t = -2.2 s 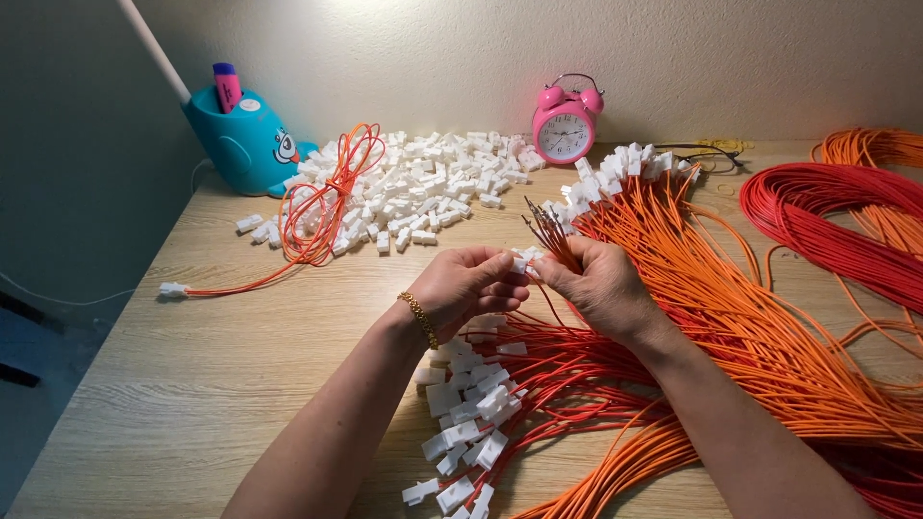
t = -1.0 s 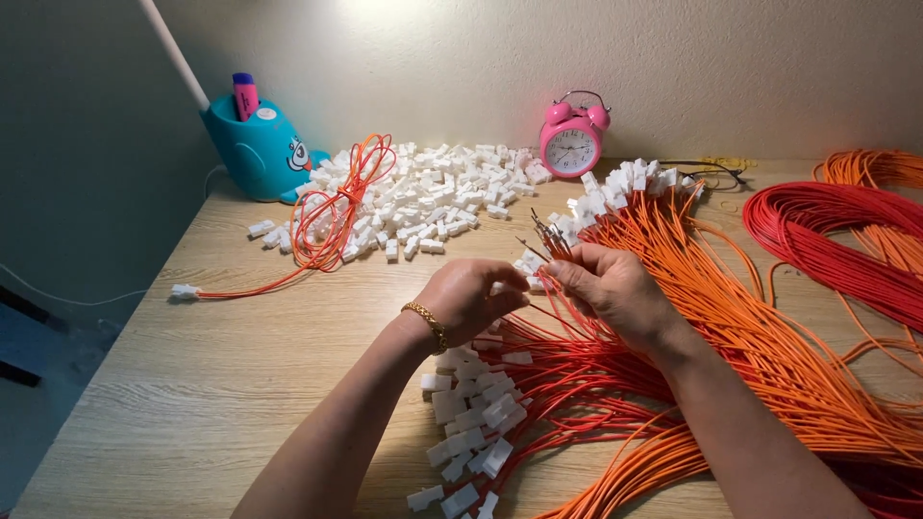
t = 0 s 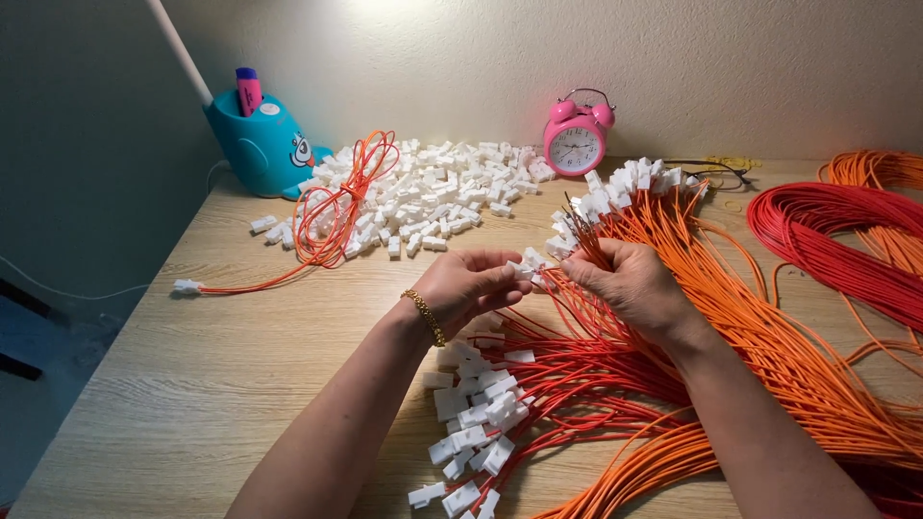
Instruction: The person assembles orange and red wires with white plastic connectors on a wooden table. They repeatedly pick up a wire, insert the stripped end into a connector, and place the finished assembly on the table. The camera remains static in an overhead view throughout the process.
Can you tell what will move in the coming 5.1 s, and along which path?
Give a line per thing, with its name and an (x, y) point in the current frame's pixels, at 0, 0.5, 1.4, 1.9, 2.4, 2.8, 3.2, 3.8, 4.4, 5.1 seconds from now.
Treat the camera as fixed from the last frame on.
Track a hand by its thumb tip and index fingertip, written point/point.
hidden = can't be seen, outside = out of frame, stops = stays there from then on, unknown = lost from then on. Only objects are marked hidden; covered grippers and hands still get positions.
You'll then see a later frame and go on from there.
bunch of orange wires with metal tips: (591, 248) (598, 248) (582, 255) (574, 259) (566, 259) (598, 237) (594, 233) (537, 269) (555, 260) (562, 256)
white connector with red wire: hidden hidden hidden hidden hidden (473, 291) (473, 284) (480, 287) (496, 256) (518, 263)
left hand: (520, 269)/(521, 262) (511, 273)/(515, 268) (511, 272)/(517, 266) (511, 272)/(517, 266) (513, 271)/(520, 266) (474, 265)/(479, 236) (481, 293)/(477, 274) (478, 291)/(480, 279) (500, 265)/(513, 244) (521, 268)/(520, 257)
right hand: (560, 266)/(565, 271) (563, 272)/(569, 270) (557, 276)/(559, 282) (549, 280)/(553, 285) (546, 279)/(552, 287) (574, 245)/(573, 249) (571, 240)/(571, 248) (537, 283)/(550, 288) (542, 266)/(546, 281) (542, 266)/(554, 290)

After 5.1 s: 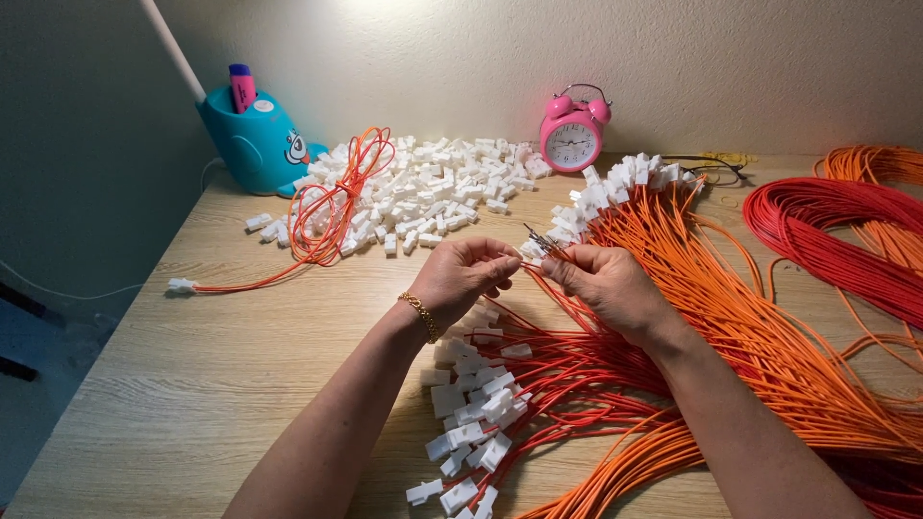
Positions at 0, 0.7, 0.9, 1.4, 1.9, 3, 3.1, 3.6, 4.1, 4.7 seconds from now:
bunch of orange wires with metal tips: (558, 252) (582, 248) (586, 246) (586, 246) (587, 248) (576, 258) (573, 257) (595, 228) (554, 254) (540, 264)
white connector with red wire: (515, 259) (501, 255) (500, 254) (504, 256) (505, 256) (522, 268) (524, 270) (507, 239) stops
white connector with red wire: hidden hidden hidden hidden hidden hidden hidden (468, 276) (480, 260) (510, 262)
left hand: (518, 265)/(517, 253) (488, 253)/(499, 239) (488, 249)/(500, 238) (497, 248)/(499, 224) (503, 259)/(502, 228) (520, 269)/(519, 235) (521, 270)/(521, 237) (477, 298)/(484, 266) (493, 271)/(492, 258) (521, 264)/(523, 256)
right hand: (539, 262)/(550, 286) (546, 253)/(551, 259) (552, 254)/(556, 256) (552, 256)/(557, 254) (549, 260)/(558, 256) (548, 268)/(554, 262) (544, 270)/(549, 263) (579, 234)/(576, 231) (540, 258)/(540, 280) (533, 277)/(537, 292)

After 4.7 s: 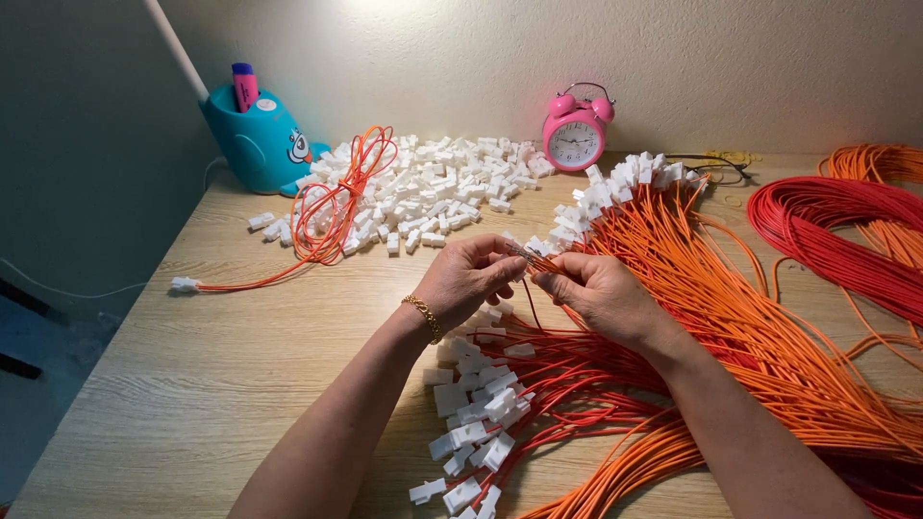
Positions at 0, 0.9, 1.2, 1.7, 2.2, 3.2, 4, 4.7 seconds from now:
bunch of orange wires with metal tips: (544, 264) (565, 247) (566, 250) (576, 251) (576, 253) (586, 253) (583, 254) (576, 257)
left hand: (524, 264)/(526, 256) (525, 266)/(524, 265) (525, 265)/(523, 262) (497, 251)/(509, 243) (505, 248)/(510, 245) (507, 260)/(508, 241) (512, 263)/(514, 244) (518, 269)/(524, 250)
right hand: (536, 277)/(540, 292) (551, 255)/(549, 267) (545, 259)/(558, 282) (546, 260)/(547, 270) (548, 265)/(551, 270) (560, 268)/(564, 267) stops

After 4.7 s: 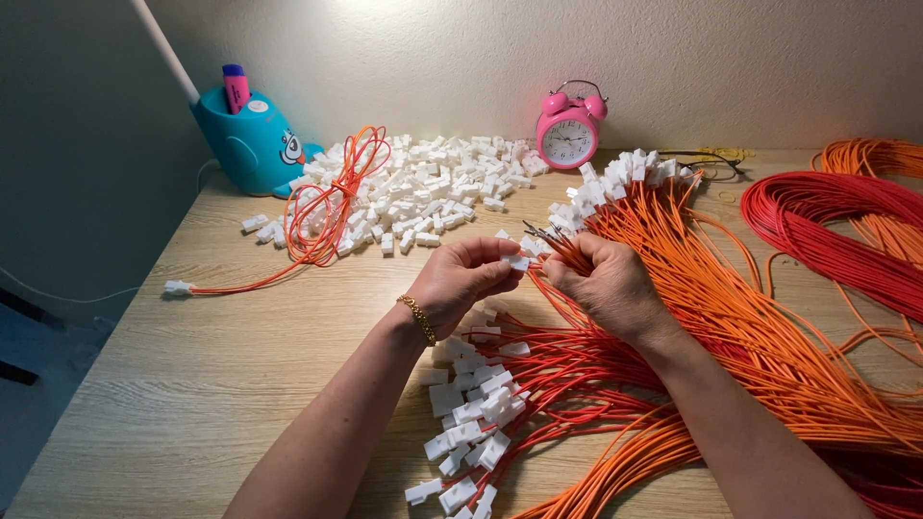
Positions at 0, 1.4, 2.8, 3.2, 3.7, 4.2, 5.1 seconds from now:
bunch of orange wires with metal tips: (570, 254) (553, 247) (555, 256) (559, 258) (551, 263) (569, 258) (568, 260)
white connector with red wire: hidden (497, 304) (509, 279) (507, 276) (506, 277) (499, 269) (506, 265)
left hand: (512, 267)/(518, 248) (502, 314)/(504, 297) (510, 269)/(511, 267) (506, 263)/(510, 267) (505, 263)/(510, 264) (495, 256)/(498, 257) (496, 265)/(504, 254)
right hand: (554, 270)/(555, 270) (535, 258)/(535, 250) (542, 272)/(550, 285) (541, 274)/(549, 290) (529, 272)/(530, 285) (535, 273)/(542, 279) (537, 273)/(541, 271)

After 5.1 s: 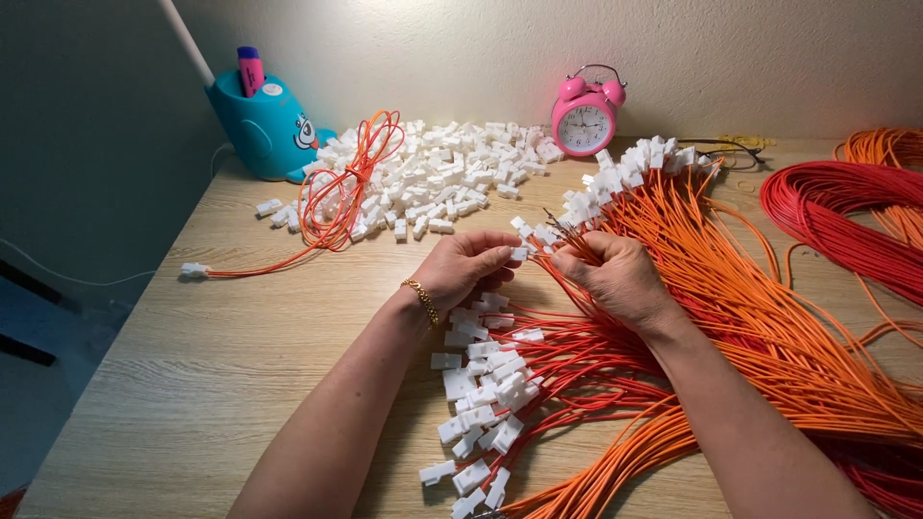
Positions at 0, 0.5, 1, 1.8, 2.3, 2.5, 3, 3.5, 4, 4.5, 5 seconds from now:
bunch of orange wires with metal tips: (583, 248) (580, 248) (579, 248) (581, 242) (580, 242) (581, 244) (583, 243) (581, 245) (583, 243) (575, 248) (591, 228)
right hand: (552, 260)/(555, 258) (553, 265)/(557, 258) (555, 265)/(558, 260) (553, 259)/(558, 260) (555, 262)/(557, 259) (555, 262)/(557, 257) (556, 262)/(558, 259) (555, 262)/(557, 261) (557, 263)/(559, 262) (553, 266)/(554, 265) (568, 230)/(566, 244)

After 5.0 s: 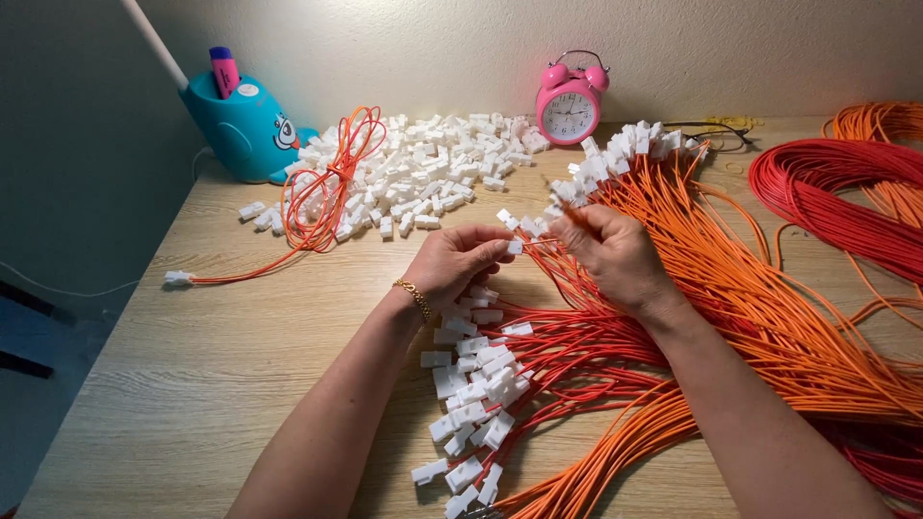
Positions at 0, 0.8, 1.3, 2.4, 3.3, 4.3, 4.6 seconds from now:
bunch of orange wires with metal tips: (575, 218) (536, 249) (536, 240) (549, 240) (564, 240) (564, 244) (557, 248)
white connector with red wire: hidden (484, 294) (499, 265) (502, 262) (503, 256) stops
left hand: (506, 247)/(509, 235) (488, 296)/(494, 276) (500, 270)/(502, 255) (509, 253)/(509, 251) (494, 252)/(504, 240) (495, 238)/(502, 252) (502, 239)/(506, 255)
right hand: (553, 221)/(551, 235) (535, 260)/(537, 272) (535, 253)/(534, 266) (539, 256)/(539, 250) (550, 256)/(563, 268) (552, 260)/(563, 268) (543, 265)/(553, 272)

